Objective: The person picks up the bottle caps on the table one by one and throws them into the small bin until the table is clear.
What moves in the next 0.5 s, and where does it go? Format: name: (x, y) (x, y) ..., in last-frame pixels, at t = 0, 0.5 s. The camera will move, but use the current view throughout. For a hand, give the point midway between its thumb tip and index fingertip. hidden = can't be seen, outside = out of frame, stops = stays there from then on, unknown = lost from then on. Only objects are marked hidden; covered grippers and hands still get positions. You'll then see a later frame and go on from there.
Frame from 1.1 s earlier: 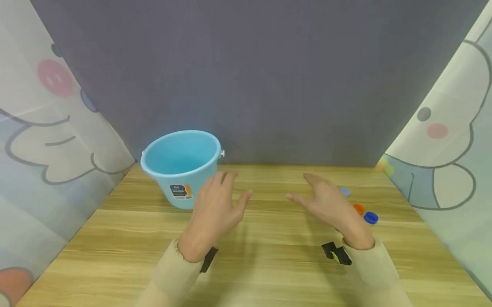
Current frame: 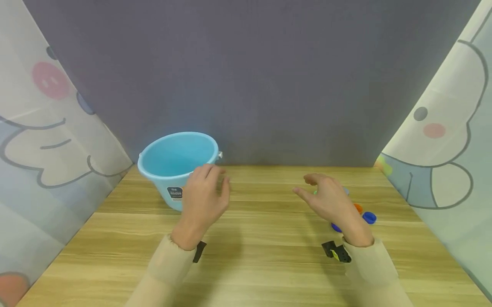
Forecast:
left hand: (223, 177) (211, 172)

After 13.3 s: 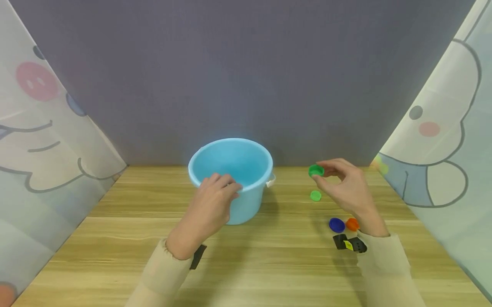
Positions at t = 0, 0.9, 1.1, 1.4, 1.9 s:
light blue plastic bucket: (231, 181) (236, 181) (237, 182) (240, 183) (243, 183)

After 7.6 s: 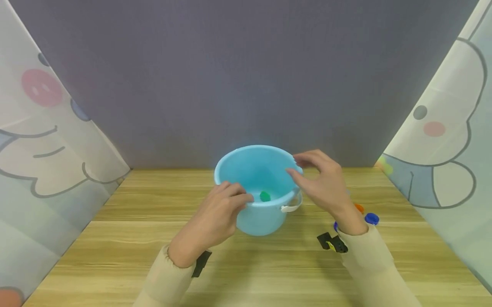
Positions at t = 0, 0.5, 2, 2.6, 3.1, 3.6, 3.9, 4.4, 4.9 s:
right hand: (292, 168) (301, 172) (320, 194) (327, 207) (334, 214) (336, 223) (338, 226) (342, 229) (342, 232)

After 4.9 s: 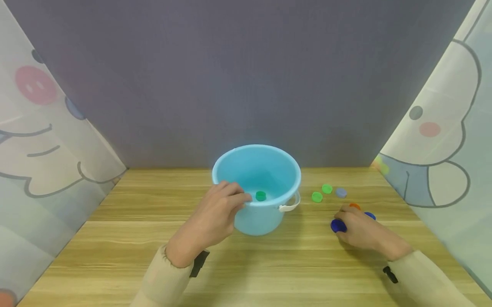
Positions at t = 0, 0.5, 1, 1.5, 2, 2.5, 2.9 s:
large dark blue bottle cap: (338, 225) (333, 225) (328, 221) (323, 219) (318, 215) (315, 211) (315, 208)
right hand: (340, 232) (334, 230) (329, 226) (324, 224) (319, 219) (317, 215) (317, 212)

